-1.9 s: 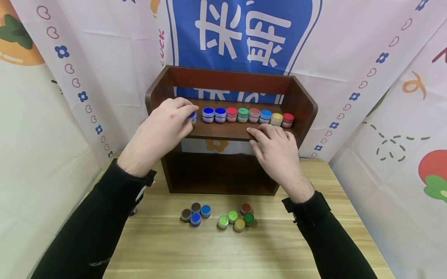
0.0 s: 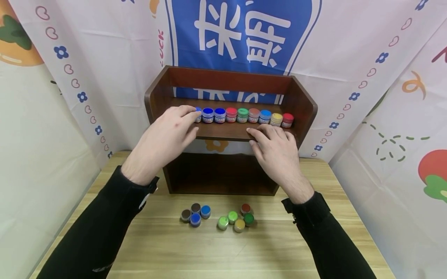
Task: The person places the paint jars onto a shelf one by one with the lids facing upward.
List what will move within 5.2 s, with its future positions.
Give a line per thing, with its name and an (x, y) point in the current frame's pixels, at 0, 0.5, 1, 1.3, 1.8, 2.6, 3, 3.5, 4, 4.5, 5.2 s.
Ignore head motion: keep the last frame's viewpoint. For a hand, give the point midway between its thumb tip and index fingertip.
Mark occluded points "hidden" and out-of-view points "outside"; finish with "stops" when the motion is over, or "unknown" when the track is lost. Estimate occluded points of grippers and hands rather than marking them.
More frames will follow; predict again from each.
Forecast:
purple-lidded paint jar: hidden hidden hidden hidden hidden hidden hidden hidden (124, 201) (124, 200) (129, 192)
left hand: (194, 122) (191, 135) (184, 147) (180, 152) (175, 162) (155, 178) (146, 182) (130, 188) (124, 198) (122, 200) (126, 193)

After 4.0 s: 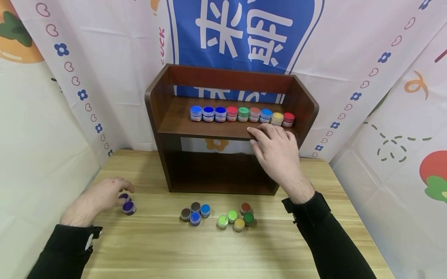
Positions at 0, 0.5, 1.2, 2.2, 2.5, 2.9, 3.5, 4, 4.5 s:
purple-lidded paint jar: (124, 199) (124, 199) (129, 190) (136, 187) (138, 184) (141, 180) (147, 174) (154, 170) (163, 161)
left hand: (124, 196) (122, 199) (126, 192) (134, 186) (137, 184) (141, 179) (147, 174) (153, 171) (161, 162)

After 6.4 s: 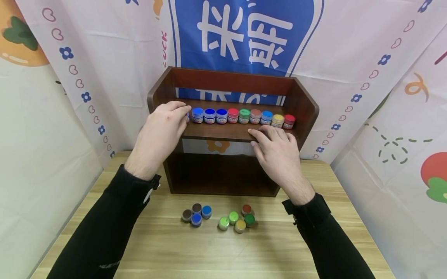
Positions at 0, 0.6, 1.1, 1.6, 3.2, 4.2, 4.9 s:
left hand: (183, 114) (186, 111) (186, 113) (186, 116) (170, 155) (145, 175) (133, 194)

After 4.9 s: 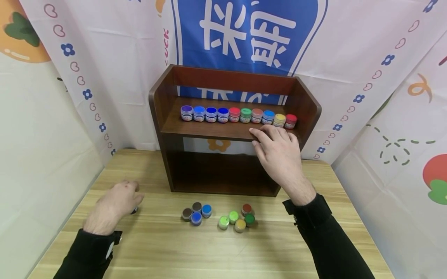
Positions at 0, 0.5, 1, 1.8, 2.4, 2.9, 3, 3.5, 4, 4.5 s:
purple-lidded paint jar: (134, 210) (133, 204) (138, 200) (152, 200) (169, 199) (181, 197) (184, 195) (192, 189) (191, 186) hidden
left hand: (133, 192) (128, 205) (136, 201) (151, 201) (166, 201) (179, 198) (181, 196) (188, 188) (186, 185) (180, 184)

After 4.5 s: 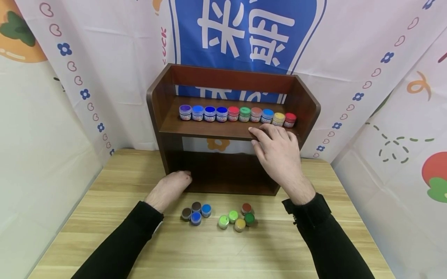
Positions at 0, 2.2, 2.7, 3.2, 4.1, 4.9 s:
dark brown-lidded paint jar: (196, 207) (196, 207) (197, 205) (196, 199) (197, 185) (196, 181)
left hand: (179, 184) (197, 206) (194, 205) (191, 200) (193, 184) (192, 180)

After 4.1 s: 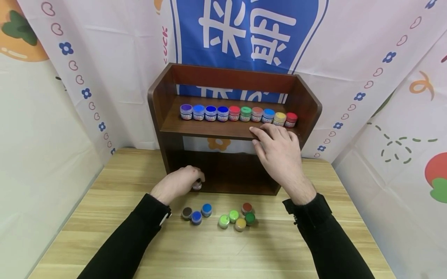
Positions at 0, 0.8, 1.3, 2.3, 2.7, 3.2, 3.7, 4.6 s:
left hand: (193, 184) (192, 180) (189, 181) (192, 182) (197, 187) (202, 200) (205, 211) (204, 215)

